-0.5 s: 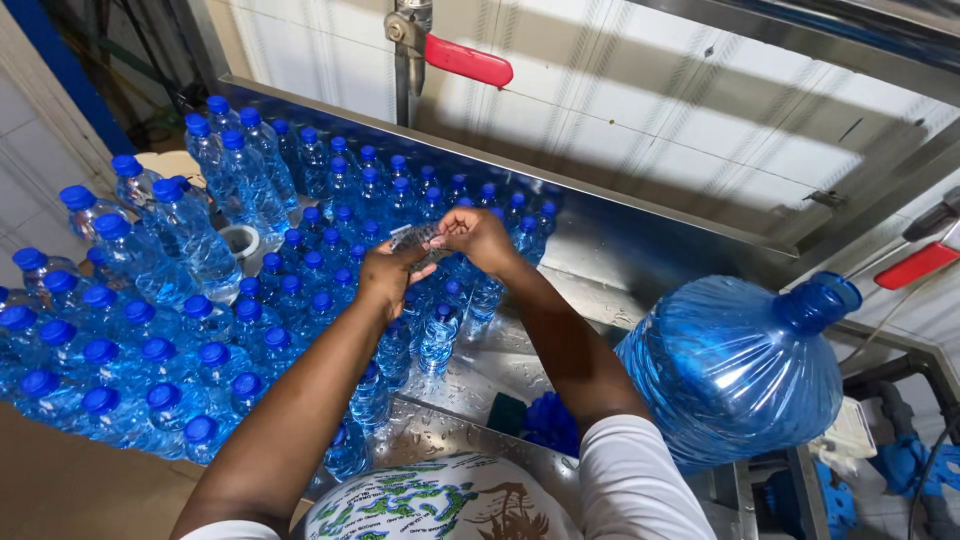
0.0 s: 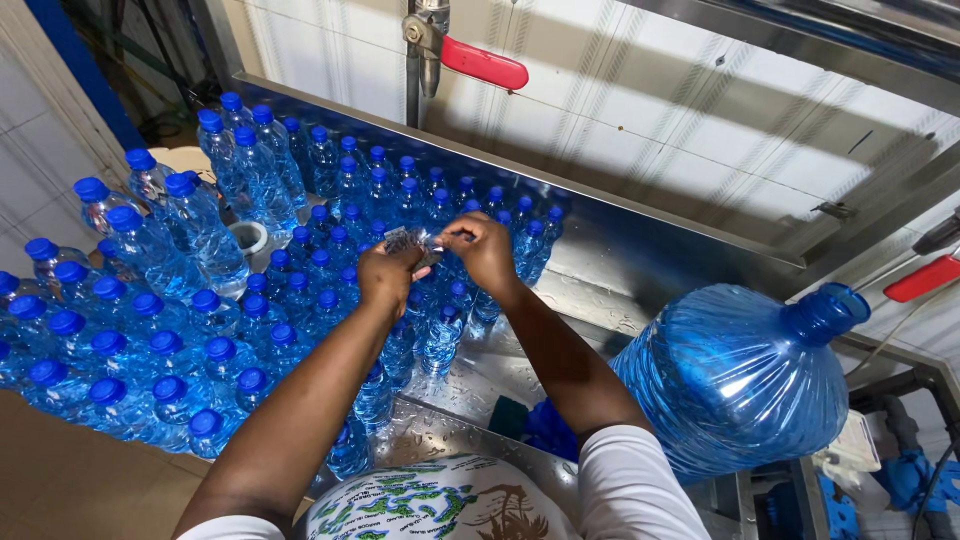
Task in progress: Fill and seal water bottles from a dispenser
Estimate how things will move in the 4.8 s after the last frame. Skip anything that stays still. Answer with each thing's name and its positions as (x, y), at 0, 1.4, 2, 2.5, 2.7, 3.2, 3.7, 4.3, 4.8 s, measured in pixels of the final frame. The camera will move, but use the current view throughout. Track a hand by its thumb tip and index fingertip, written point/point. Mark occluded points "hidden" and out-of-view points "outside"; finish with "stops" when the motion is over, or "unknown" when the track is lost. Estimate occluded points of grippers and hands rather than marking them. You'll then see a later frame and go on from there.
right hand: (441, 237)/(441, 229) (507, 209)/(520, 193) (427, 246)/(425, 240) (426, 244)/(423, 227) (427, 251)/(427, 240) (504, 195)/(499, 197) (491, 191)/(491, 194) (471, 209)/(477, 187) (427, 244)/(429, 241)

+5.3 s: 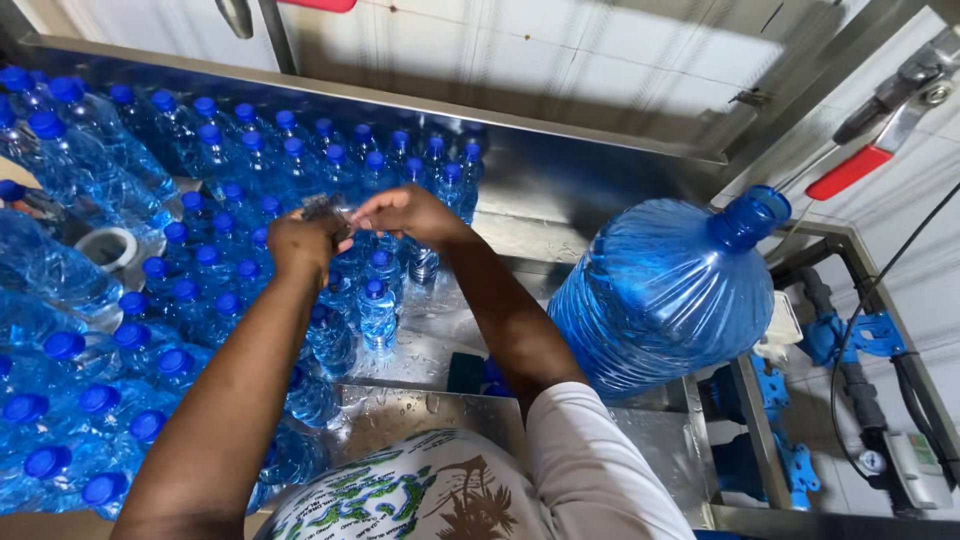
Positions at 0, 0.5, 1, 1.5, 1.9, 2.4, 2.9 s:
bunch of clear plastic cap seals: (326, 214) (310, 222) (301, 226) (265, 229) (391, 295) (598, 537) outside
left hand: (345, 212)/(336, 211) (343, 220)/(332, 212) (318, 221)/(313, 213) (271, 219)/(260, 200) (398, 305)/(408, 273) outside/(631, 530) outside
right hand: (363, 221)/(353, 216) (379, 161)/(375, 148) (377, 154)/(378, 149) (343, 189)/(339, 190) (412, 309)/(416, 288) outside outside

